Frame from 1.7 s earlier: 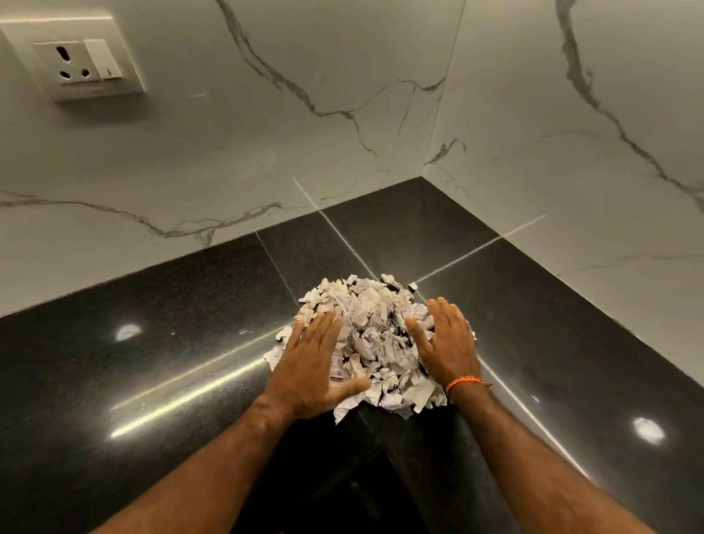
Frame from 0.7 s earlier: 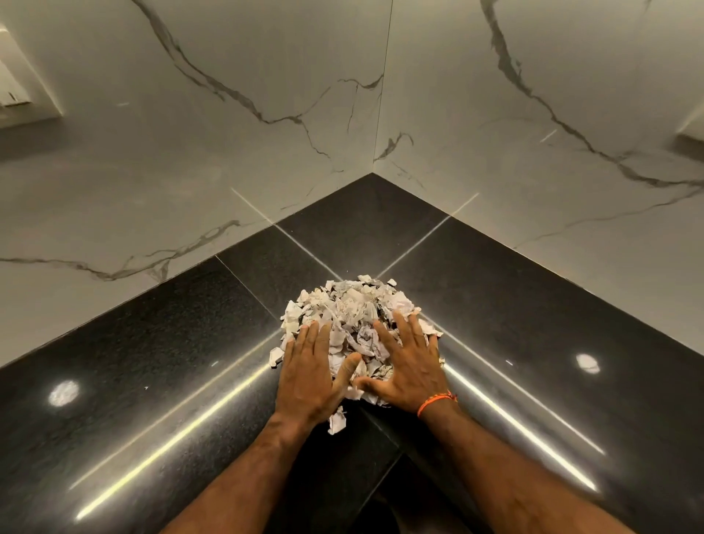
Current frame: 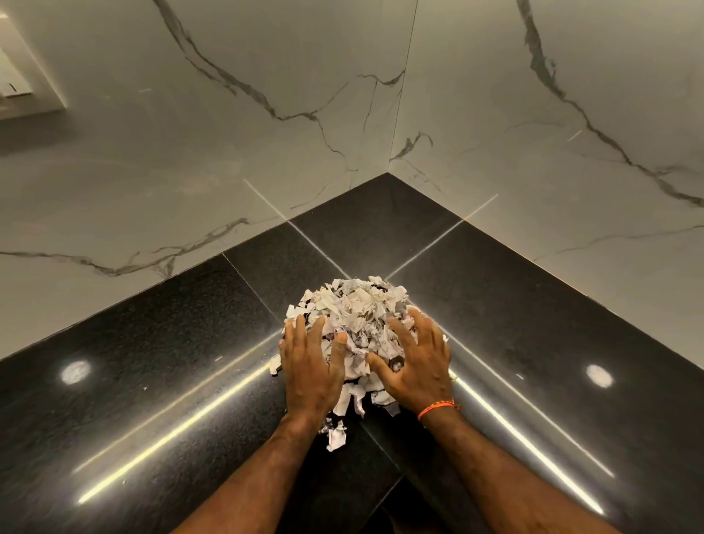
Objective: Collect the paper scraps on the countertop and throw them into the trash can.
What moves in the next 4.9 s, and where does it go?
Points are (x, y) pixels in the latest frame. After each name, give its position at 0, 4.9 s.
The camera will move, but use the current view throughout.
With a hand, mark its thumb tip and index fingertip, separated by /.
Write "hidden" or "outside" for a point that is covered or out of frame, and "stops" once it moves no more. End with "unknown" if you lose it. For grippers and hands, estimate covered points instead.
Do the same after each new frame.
large bunch of paper scraps: (355, 328) outside
left hand: (341, 335)/(321, 317) outside

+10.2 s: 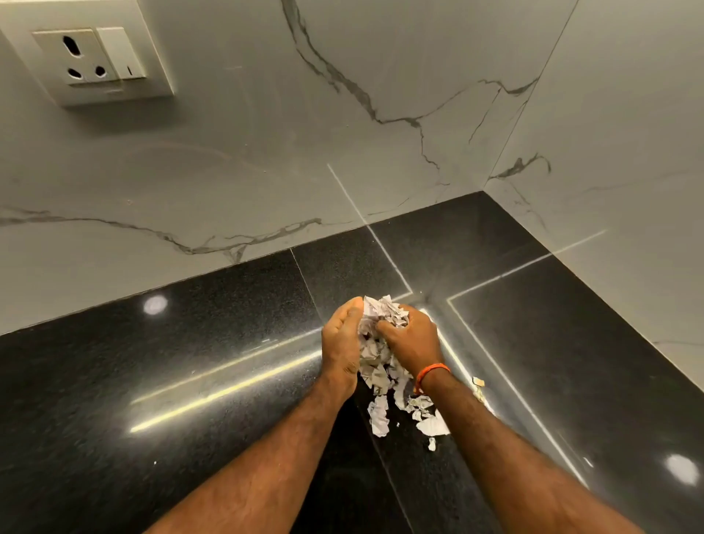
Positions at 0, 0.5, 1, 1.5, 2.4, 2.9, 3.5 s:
medium bunch of paper scraps: (380, 328) (378, 338) (371, 345) (381, 335) (317, 329) (171, 376) outside
left hand: (361, 307)/(366, 301) (373, 301)/(370, 307) (358, 318)/(353, 314) (378, 321)/(376, 311) (297, 315)/(306, 308) (99, 384)/(130, 361) outside
right hand: (379, 324)/(382, 325) (407, 304)/(389, 302) (417, 345)/(427, 332) (417, 307)/(389, 308) (326, 300)/(305, 307) (151, 346)/(139, 357) outside

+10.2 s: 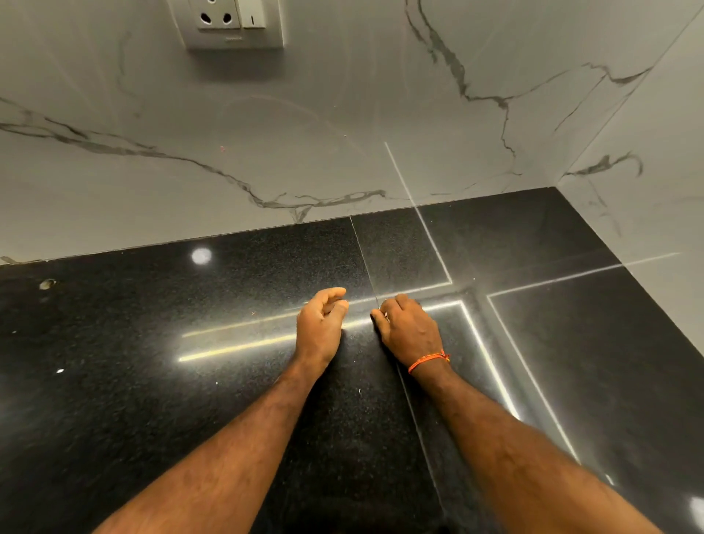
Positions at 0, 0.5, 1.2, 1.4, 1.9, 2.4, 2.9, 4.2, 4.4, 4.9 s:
small bunch of paper scraps: (386, 316) (363, 312) (345, 317) (346, 316) (330, 321) (337, 325) (342, 322) (353, 333) (343, 335) (324, 353)
left hand: (345, 304)/(346, 293) (360, 288)/(380, 293) (340, 294)/(349, 296) (338, 292)/(349, 295) (320, 297)/(332, 299) (330, 299)/(342, 307) (331, 295)/(349, 298) (338, 307)/(359, 308) (330, 310)/(351, 312) (313, 325)/(335, 329)
right hand: (376, 313)/(386, 317) (369, 282)/(367, 302) (399, 320)/(415, 302) (371, 337)/(386, 306) (407, 309)/(411, 298) (372, 326)/(381, 302) (395, 329)/(393, 313) (367, 316)/(359, 308) (404, 325)/(396, 318) (381, 371)/(379, 370)

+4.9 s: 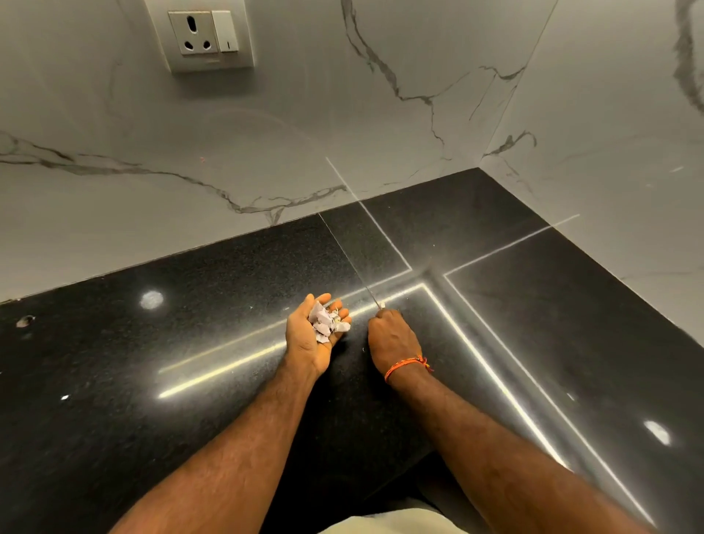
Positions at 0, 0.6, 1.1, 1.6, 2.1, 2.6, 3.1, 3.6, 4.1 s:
small bunch of paper scraps: (327, 323) (336, 327) (318, 331) (302, 329) (179, 377) outside outside outside outside
left hand: (313, 299)/(331, 301) (323, 304)/(343, 306) (303, 309)/(323, 309) (282, 310)/(301, 306) (135, 374)/(161, 353) outside unknown
right hand: (378, 327)/(376, 329) (368, 306)/(363, 303) (387, 312)/(384, 312) (329, 313)/(328, 311) (197, 340)/(198, 341) outside outside outside outside

